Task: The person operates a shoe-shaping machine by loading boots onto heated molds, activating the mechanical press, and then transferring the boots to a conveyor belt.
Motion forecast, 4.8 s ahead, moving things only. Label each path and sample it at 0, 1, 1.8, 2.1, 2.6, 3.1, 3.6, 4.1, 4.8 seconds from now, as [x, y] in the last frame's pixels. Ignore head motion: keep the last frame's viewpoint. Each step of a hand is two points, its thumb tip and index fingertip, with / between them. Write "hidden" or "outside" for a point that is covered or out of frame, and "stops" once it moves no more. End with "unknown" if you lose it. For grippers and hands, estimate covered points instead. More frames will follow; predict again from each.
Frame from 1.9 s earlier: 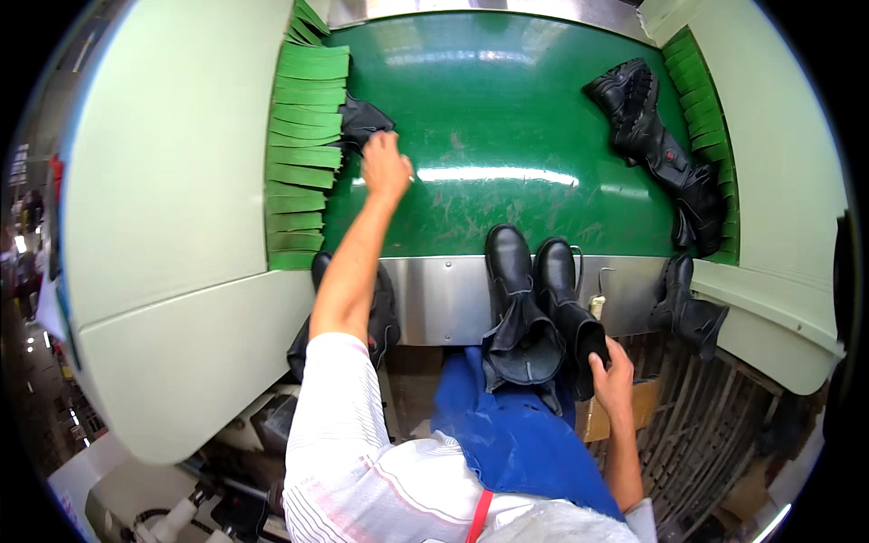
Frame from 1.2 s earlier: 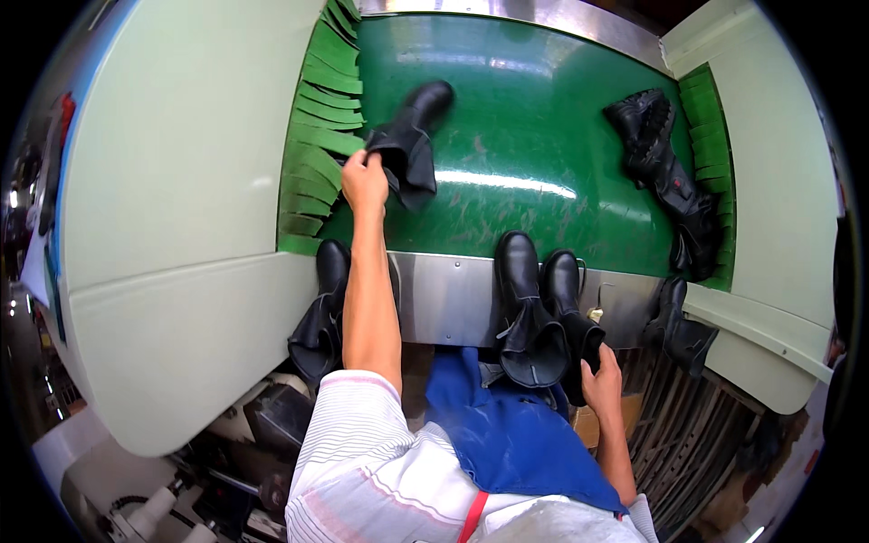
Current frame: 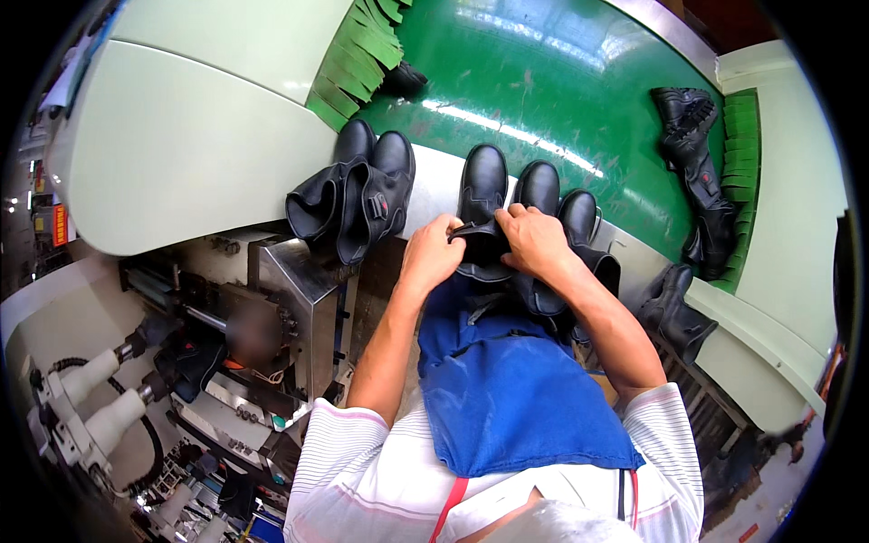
black leather boot: [190, 360] [190, 360] [190, 360] [203, 368] [211, 313] [220, 502] [587, 67] [621, 100] [621, 100]
black leather boot: hidden [240, 486] [240, 486] [240, 486] [240, 462] [256, 460] [296, 454] [496, 390] [665, 116]
left hand: [459, 240]/[458, 228] [474, 246]/[459, 225] [288, 469]/[278, 472] [241, 468]/[221, 483] [241, 466]/[243, 465] [228, 501]/[227, 493] outside [413, 442]/[342, 396] [481, 95]/[491, 75]
right hand: [511, 250]/[506, 221] [514, 247]/[520, 243] [270, 405]/[246, 404] [194, 371]/[168, 363] [171, 298]/[188, 284] [91, 491]/[109, 469] [621, 19]/[613, 38] [587, 155]/[580, 158] [619, 330]/[613, 333]

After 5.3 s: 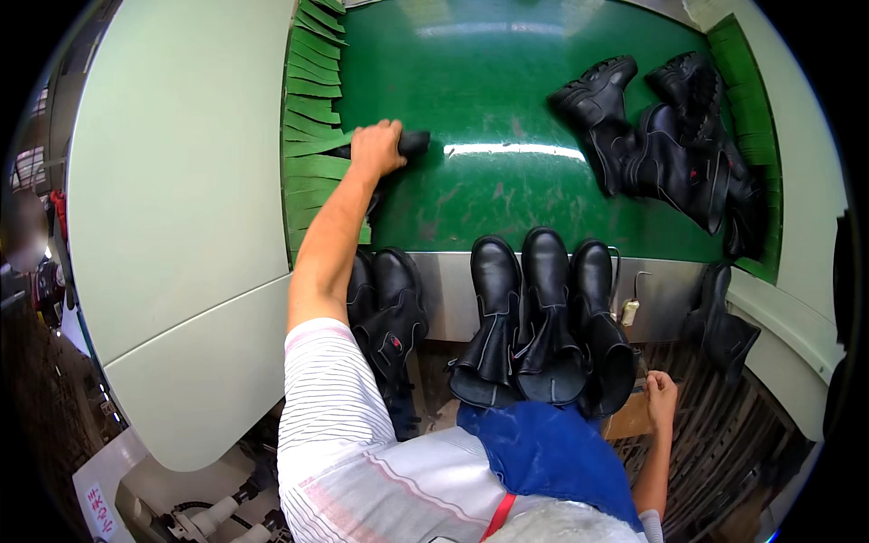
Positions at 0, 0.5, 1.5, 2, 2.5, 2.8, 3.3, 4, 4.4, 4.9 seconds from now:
black leather boot: [394, 145] [437, 124] [451, 180] [440, 173] outside outside outside outside outside outside
left hand: [400, 160]/[394, 135] [466, 185]/[464, 150] [435, 150]/[421, 159] [406, 189]/[392, 175] [473, 476]/[381, 484] outside outside outside [348, 542]/[338, 539] [332, 538]/[330, 542]
right hand: [650, 377]/[646, 377] [628, 374]/[627, 374] [501, 226]/[489, 206] [461, 166]/[485, 164] outside outside outside outside [352, 525]/[353, 527] [342, 516]/[334, 512]

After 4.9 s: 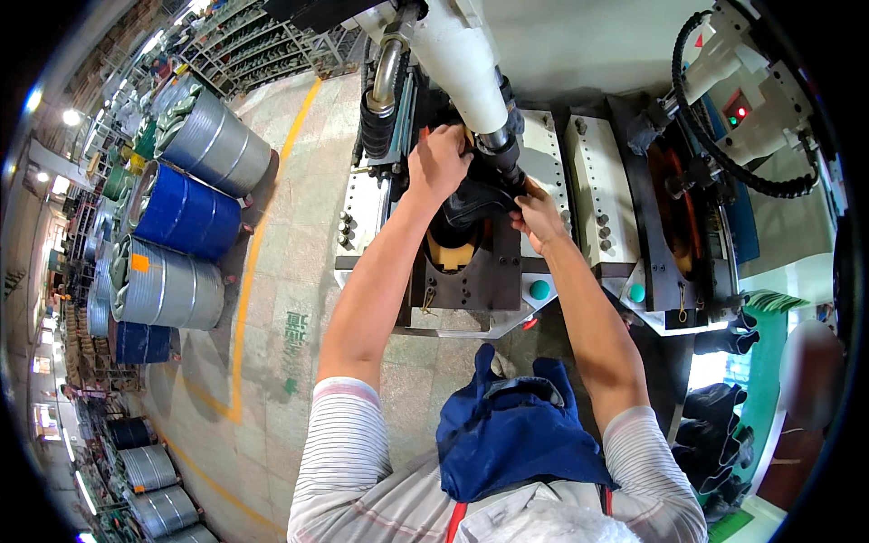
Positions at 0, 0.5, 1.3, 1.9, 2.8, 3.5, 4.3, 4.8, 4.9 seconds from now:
black leather boot: hidden hidden hidden [716, 402] [749, 436] [742, 257] [676, 224] [669, 227] [666, 230]
black leather boot: [475, 194] [478, 191] [458, 172] stops
left hand: [466, 155]/[457, 146] [461, 157]/[473, 145] [404, 146]/[397, 136] [550, 348]/[553, 336] [658, 425]/[662, 417] [646, 371]/[649, 363] [664, 217]/[657, 210] [679, 229]/[669, 223] [668, 224]/[660, 221]
right hand: [517, 197]/[511, 180] [521, 192]/[519, 165] [588, 346]/[592, 342] [721, 410]/[735, 411] [787, 446]/[790, 427] [799, 217]/[796, 214] [684, 257]/[681, 248] stops

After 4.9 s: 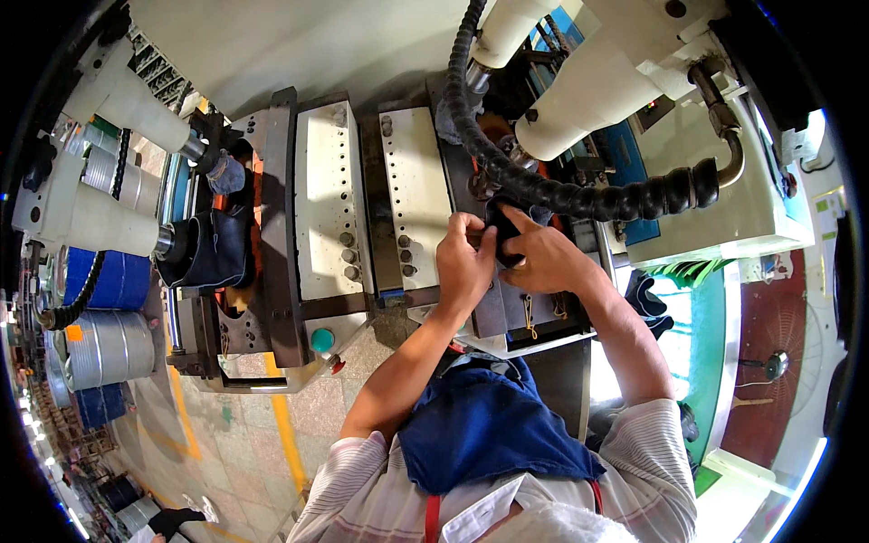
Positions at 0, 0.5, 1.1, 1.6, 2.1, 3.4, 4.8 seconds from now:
black leather boot: [508, 225] [510, 220] [522, 216] [543, 207] [549, 189] stops
left hand: [492, 228]/[481, 226] [466, 205]/[476, 183] [465, 201]/[482, 170] [507, 177]/[518, 146] [553, 222]/[562, 195] [615, 449]/[626, 439] [711, 517]/[701, 519]
right hand: [509, 268]/[509, 252] [519, 202]/[519, 187] [464, 324]/[458, 312] [484, 352]/[479, 346] [601, 379]/[604, 371] [641, 464]/[650, 449] [722, 447]/[712, 436]

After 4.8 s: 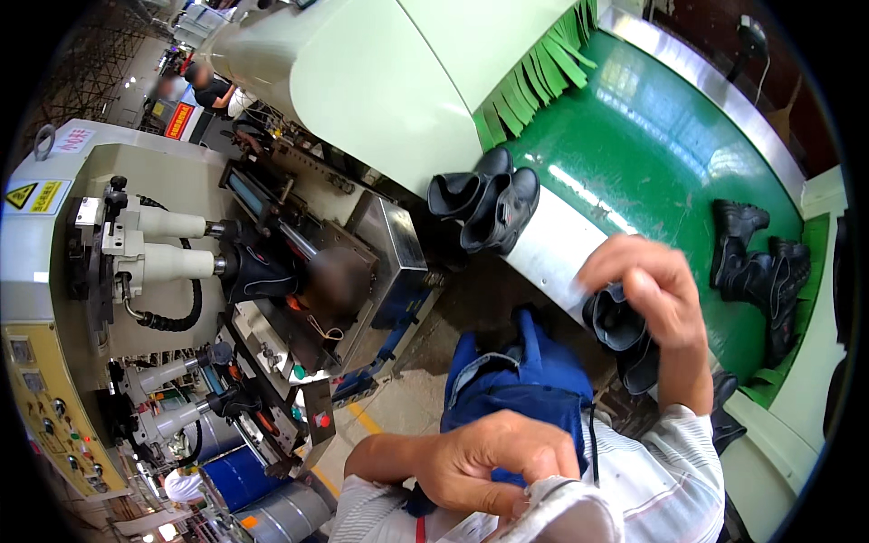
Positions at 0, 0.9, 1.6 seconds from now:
left hand: [517, 523]/[548, 513] [304, 541]/[315, 542] [215, 540]/[211, 535]
right hand: [636, 295]/[593, 290] outside [271, 288]/[258, 276]

